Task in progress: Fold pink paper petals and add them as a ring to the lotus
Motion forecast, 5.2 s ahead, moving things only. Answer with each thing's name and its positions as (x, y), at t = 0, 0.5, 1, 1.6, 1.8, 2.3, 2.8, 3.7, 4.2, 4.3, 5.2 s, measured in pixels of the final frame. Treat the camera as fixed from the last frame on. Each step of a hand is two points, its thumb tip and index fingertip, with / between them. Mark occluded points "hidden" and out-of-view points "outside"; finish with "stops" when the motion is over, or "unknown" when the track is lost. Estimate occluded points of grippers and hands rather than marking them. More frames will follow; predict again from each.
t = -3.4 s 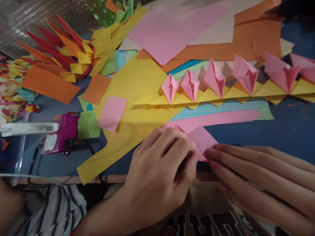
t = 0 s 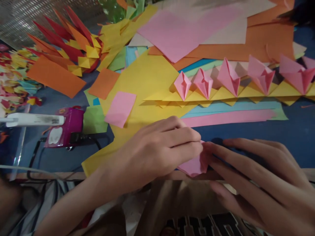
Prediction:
pink folded paper petal: (196, 162) (197, 160) (194, 157) (200, 152) (202, 155) (202, 153) (204, 156) (200, 161) (207, 145) (206, 147) (194, 140)
left hand: (199, 168)/(203, 154) (194, 165)/(196, 149) (185, 149)/(195, 132) (188, 143)/(184, 140) (189, 143)/(186, 144) (188, 142)/(185, 137) (190, 158)/(197, 152) (197, 150)/(198, 139) (204, 185)/(216, 175) (199, 184)/(209, 173) (193, 157)/(193, 159)
right hand: (209, 178)/(208, 163) (210, 175)/(208, 162) (211, 159)/(207, 156) (215, 157)/(214, 128) (214, 156)/(213, 139) (213, 163)/(211, 132) (214, 164)/(210, 149) (219, 160)/(218, 138) (225, 163)/(234, 146) (224, 162)/(232, 148) (224, 172)/(208, 162)

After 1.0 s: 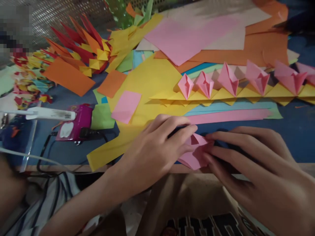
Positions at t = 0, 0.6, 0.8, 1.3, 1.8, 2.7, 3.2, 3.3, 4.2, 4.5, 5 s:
pink folded paper petal: (195, 151) (202, 144) (203, 147) (203, 145) (205, 148) (202, 153) (208, 138) (207, 140) (196, 136) (193, 136) (195, 134)
left hand: (188, 143)/(196, 129) (190, 136)/(187, 134) (191, 136)/(189, 136) (191, 135)/(188, 130) (192, 150)/(198, 144) (199, 142)/(200, 133) (204, 174)/(216, 165) (200, 173)/(209, 165) (195, 151)/(195, 154) (192, 156)/(195, 154) (195, 150)/(197, 150)
right hand: (212, 154)/(207, 150) (215, 149)/(214, 123) (214, 148)/(213, 133) (213, 154)/(211, 126) (214, 155)/(210, 142) (219, 152)/(218, 132) (224, 153)/(232, 139) (223, 153)/(230, 140) (224, 167)/(208, 156) (223, 171)/(211, 160) (226, 173)/(211, 161)

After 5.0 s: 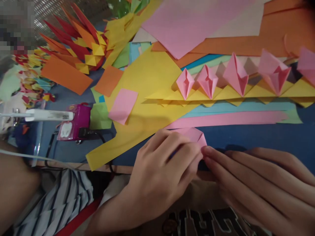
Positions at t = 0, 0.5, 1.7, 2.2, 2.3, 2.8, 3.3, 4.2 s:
pink folded paper petal: (194, 138) (190, 140) (196, 138) (195, 137) (196, 138) (189, 140) (188, 141) hidden
left hand: (192, 155)/(195, 156) (195, 168)/(200, 161) (194, 152)/(196, 156) (194, 150)/(199, 150) (194, 149)/(199, 149) (199, 166)/(202, 156) (161, 160)/(160, 149) (198, 155)/(201, 149)

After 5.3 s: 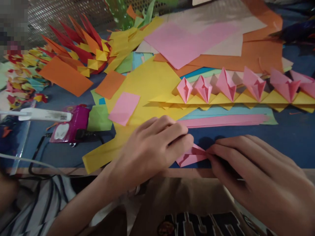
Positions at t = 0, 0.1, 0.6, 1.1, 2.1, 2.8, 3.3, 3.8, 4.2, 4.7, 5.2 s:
pink folded paper petal: (192, 155) (195, 155) (204, 155) (203, 155) (190, 155) (188, 155) (187, 147) (187, 148) (194, 162) (181, 148) (181, 147)
left hand: (184, 144)/(187, 141) (182, 147)/(186, 143) (194, 161)/(201, 149) (192, 165)/(198, 156) (179, 147)/(182, 143) (171, 149)/(180, 139) (196, 178)/(199, 157) (201, 177)/(202, 168) (197, 202)/(207, 202) (166, 169)/(174, 162) (185, 172)/(185, 158)
right hand: (213, 157)/(210, 155) (215, 158)/(210, 156) (233, 167)/(210, 158) (228, 177)/(210, 165) (228, 183)/(209, 171) (218, 171)/(208, 161) (217, 171)/(214, 159) (234, 166)/(225, 157) (223, 162)/(196, 154) (199, 169)/(185, 153) (208, 170)/(193, 157)

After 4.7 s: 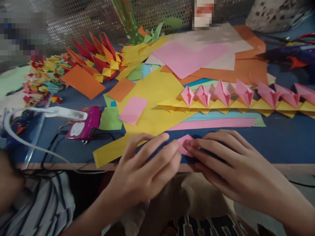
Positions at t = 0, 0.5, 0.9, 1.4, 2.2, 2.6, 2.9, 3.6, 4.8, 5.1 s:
pink folded paper petal: (185, 145) (184, 145) (184, 145) (185, 152) (185, 148) (185, 149) (185, 149) (185, 150) stops
left hand: (172, 162)/(179, 156) (188, 168)/(188, 154) (187, 171)/(190, 159) (185, 179)/(189, 165) (187, 160)/(189, 159) (188, 155)/(191, 157) (188, 155)/(190, 159) (186, 154)/(185, 158) (194, 177)/(197, 171) (195, 177)/(198, 168)
right hand: (200, 164)/(188, 149) (208, 166)/(195, 153) (209, 170)/(195, 154) (213, 176)/(201, 170) (214, 175)/(200, 165) (219, 177)/(200, 166) (218, 178)/(201, 169) (218, 176)/(200, 172) (231, 173)/(202, 165) (219, 175)/(201, 161)

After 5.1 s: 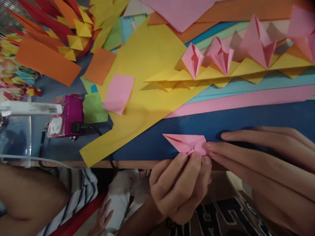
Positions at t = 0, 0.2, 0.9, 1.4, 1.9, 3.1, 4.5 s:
pink folded paper petal: (188, 144) (188, 144) (188, 143) (188, 143) (188, 144) (188, 145) (194, 157)
left hand: (204, 176)/(209, 165) (195, 166)/(209, 165) (195, 164)/(206, 163) (198, 163)/(206, 164) (200, 158)/(205, 162) (183, 172)/(194, 159) (196, 141)/(200, 144)
right hand: (239, 175)/(212, 157) (248, 170)/(213, 154) (246, 165)/(215, 154) (246, 165)/(213, 152) (239, 170)/(213, 157) (233, 174)/(213, 167) (217, 148)/(210, 148)

